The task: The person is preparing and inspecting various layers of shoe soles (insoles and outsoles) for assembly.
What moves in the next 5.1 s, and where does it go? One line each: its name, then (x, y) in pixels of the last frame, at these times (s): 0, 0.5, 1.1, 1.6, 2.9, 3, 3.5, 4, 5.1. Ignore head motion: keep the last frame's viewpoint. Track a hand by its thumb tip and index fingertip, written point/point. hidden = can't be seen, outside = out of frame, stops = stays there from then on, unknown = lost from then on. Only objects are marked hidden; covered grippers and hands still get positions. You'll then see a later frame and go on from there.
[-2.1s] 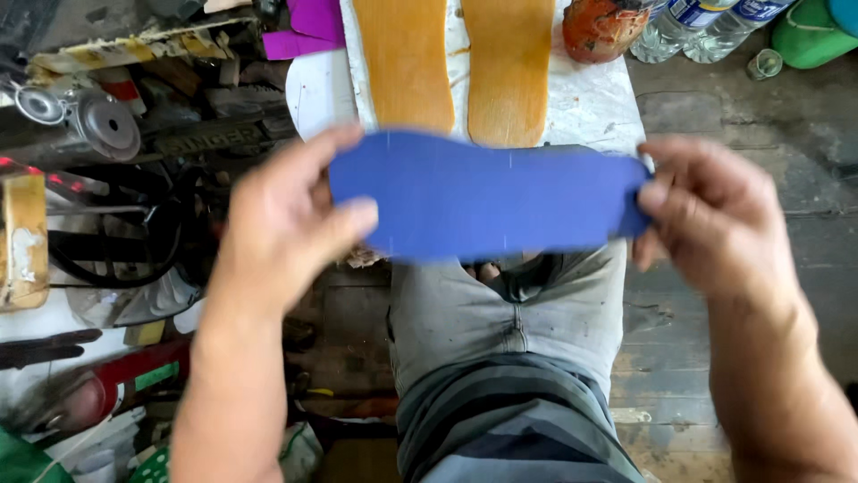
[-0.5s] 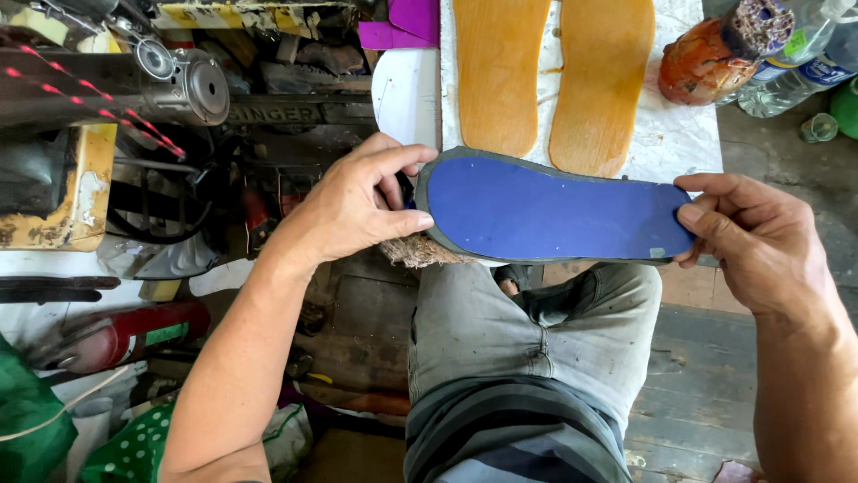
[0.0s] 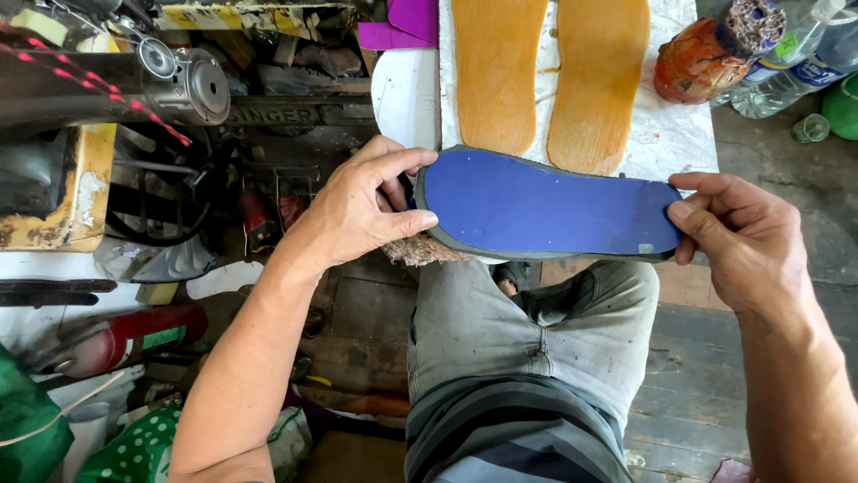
left hand: (432, 222)/(435, 159) (430, 221)/(435, 162) (428, 220)/(432, 162) (425, 222)/(430, 162) (429, 218)/(430, 159) (428, 216)/(428, 157) (432, 229)/(425, 155) (433, 227)/(423, 161) (455, 256)/(429, 163)
right hand: (675, 209)/(673, 183) (669, 210)/(667, 183) (656, 212)/(657, 188) (652, 210)/(655, 189) (660, 241)/(673, 204) (661, 240)/(673, 202) (665, 246)/(679, 198) (689, 226)/(686, 200) (662, 228)/(669, 194)

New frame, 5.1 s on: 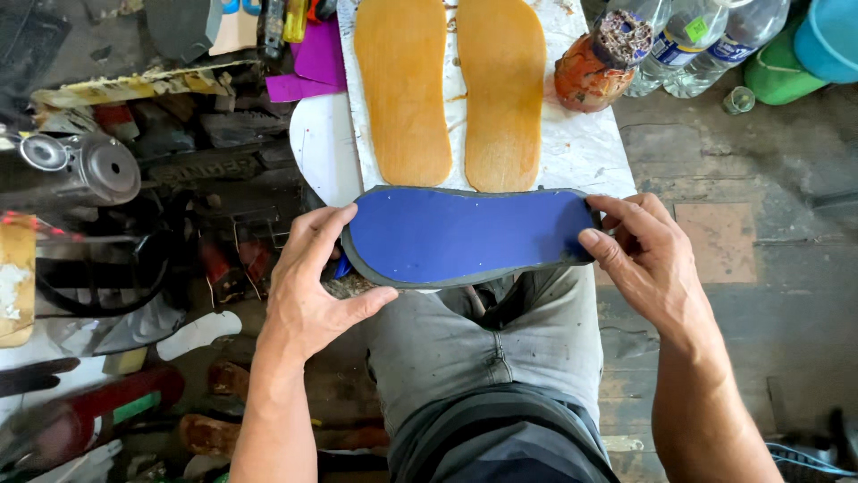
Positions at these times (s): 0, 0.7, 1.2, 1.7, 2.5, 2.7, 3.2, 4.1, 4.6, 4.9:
blue insole template: (469, 232) (470, 232) (478, 235) (478, 236) (484, 240) (485, 239) (483, 240) (471, 244) (443, 273) (280, 175)
dark gray foam sole: (469, 236) (470, 237) (478, 240) (478, 241) (484, 244) (485, 243) (485, 244) (475, 246) (482, 227) (478, 234)
left hand: (393, 294)/(353, 208) (400, 289)/(360, 211) (472, 297)/(478, 207) (471, 296)/(479, 210) (467, 309)/(492, 198) (466, 307)/(498, 197) (460, 313)/(499, 197) (430, 295)/(465, 209) (408, 341)/(441, 226) (282, 225)/(247, 176)
right hand: (586, 236)/(589, 201) (594, 226)/(588, 201) (556, 275)/(568, 186) (566, 247)/(571, 179) (563, 283)/(577, 193) (557, 283)/(573, 190) (554, 283)/(571, 189) (560, 274)/(574, 193) stops

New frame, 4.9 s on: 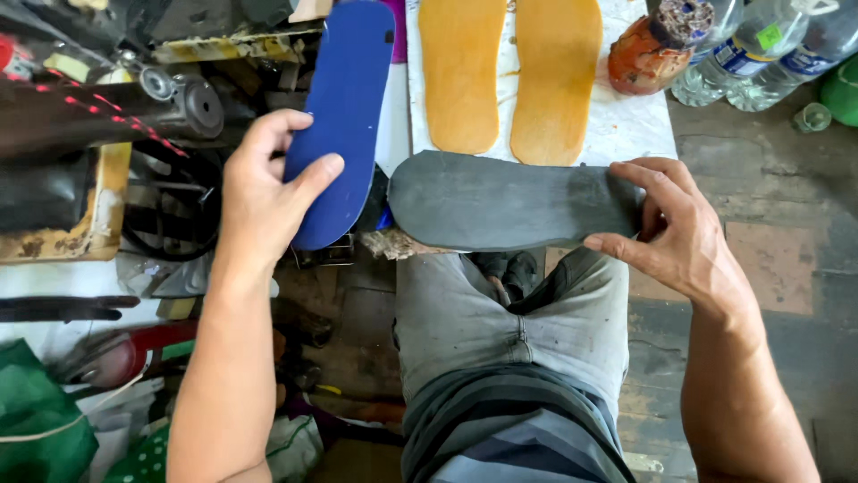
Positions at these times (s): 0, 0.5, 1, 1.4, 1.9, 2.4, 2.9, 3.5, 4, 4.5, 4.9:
blue insole template: (342, 123) (349, 114) (382, 110) (383, 112) (381, 105) stops
yellow rubber outsole: (555, 71) (555, 71) (555, 71) (555, 71) (555, 71) (555, 71) (559, 49) (525, 182) (463, 266) (691, 381) (727, 378)
left hand: (338, 167)/(314, 122) (325, 137)/(330, 109) (374, 110)/(376, 94) (382, 122)/(377, 102) (416, 171)/(412, 161) (430, 193)/(416, 166) (427, 195)/(419, 173) (405, 247)/(405, 167) (405, 275)/(413, 240) (627, 234)/(645, 170) (625, 225)/(654, 190)
right hand: (593, 245)/(614, 171) (605, 258)/(624, 172) (608, 260)/(628, 178) (603, 262)/(622, 175) (607, 253)/(623, 169) (517, 123)/(566, 83) (551, 76)/(555, 36) (697, 246)/(619, 208) (571, 319)/(539, 268) (740, 367)/(724, 341) (802, 347)/(766, 324)

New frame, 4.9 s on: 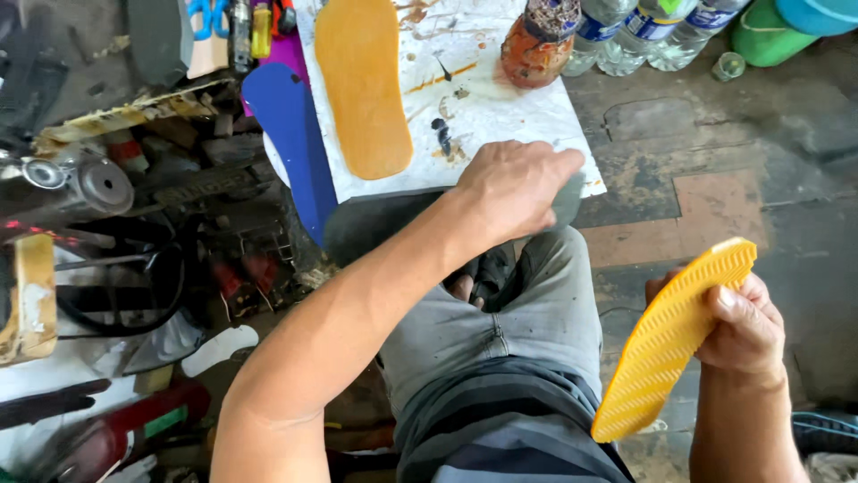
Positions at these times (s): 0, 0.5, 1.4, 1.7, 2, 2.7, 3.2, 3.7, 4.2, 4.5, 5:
dark gray foam sole: (442, 221) (459, 122) (462, 206) (486, 220) stops
yellow rubber outsole: (666, 338) (676, 330) (604, 152) (575, 146) (530, 154) (478, 171) (477, 195) (472, 198) stops
left hand: (547, 212)/(565, 173) (381, 196)/(365, 148) (378, 229)/(366, 200) (378, 276)/(329, 194) (410, 265)/(356, 173) (370, 254)/(317, 167) (381, 271)/(345, 195) (377, 274)/(339, 199) (378, 276)/(342, 204) (378, 275)/(343, 208) (377, 271)/(346, 211)
right hand: (722, 295)/(688, 280) (717, 273)/(691, 272) (680, 175)/(696, 106) (669, 145)/(661, 98) (620, 152)/(613, 101) (604, 145)/(616, 117) (598, 161)/(603, 146) (595, 160)/(600, 144) (596, 161)/(599, 146) (590, 161)/(590, 145) (588, 164)/(591, 149)

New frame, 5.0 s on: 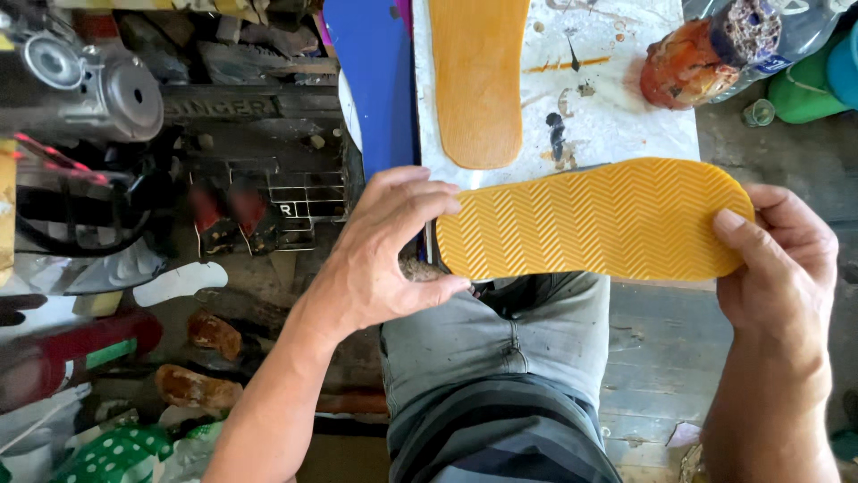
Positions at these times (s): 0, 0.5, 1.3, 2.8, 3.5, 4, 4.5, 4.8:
yellow rubber outsole: (595, 223) (598, 233) (587, 226) (588, 225) (603, 189) (578, 218) stops
left hand: (470, 285)/(457, 209) (465, 271)/(437, 226) (469, 256)/(449, 227) (461, 283)/(440, 235) unknown
right hand: (729, 218)/(730, 200) (747, 243)/(747, 222) (731, 235)/(725, 221) (703, 207)/(691, 203) (725, 192)/(715, 184) (704, 191)/(700, 182) (690, 206)/(686, 158) (684, 207)/(677, 176)

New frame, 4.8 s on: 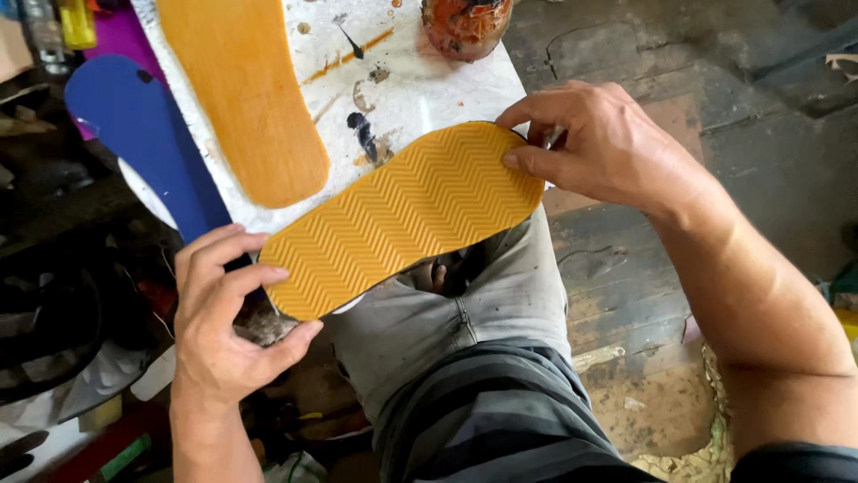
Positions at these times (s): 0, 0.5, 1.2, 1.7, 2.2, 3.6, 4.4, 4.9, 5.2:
left hand: (322, 323)/(281, 274) (327, 323)/(276, 277) (318, 319)/(287, 265) (340, 312)/(310, 263) (367, 302)/(349, 223) (440, 252)/(424, 186) (454, 257)/(429, 174) stops
right hand: (514, 160)/(500, 127) (508, 154)/(499, 130) (515, 156)/(508, 139) (491, 236)/(488, 164) (488, 248)/(473, 156) (475, 259)/(436, 163) (465, 267)/(419, 140) (484, 260)/(445, 123) (507, 240)/(470, 124)

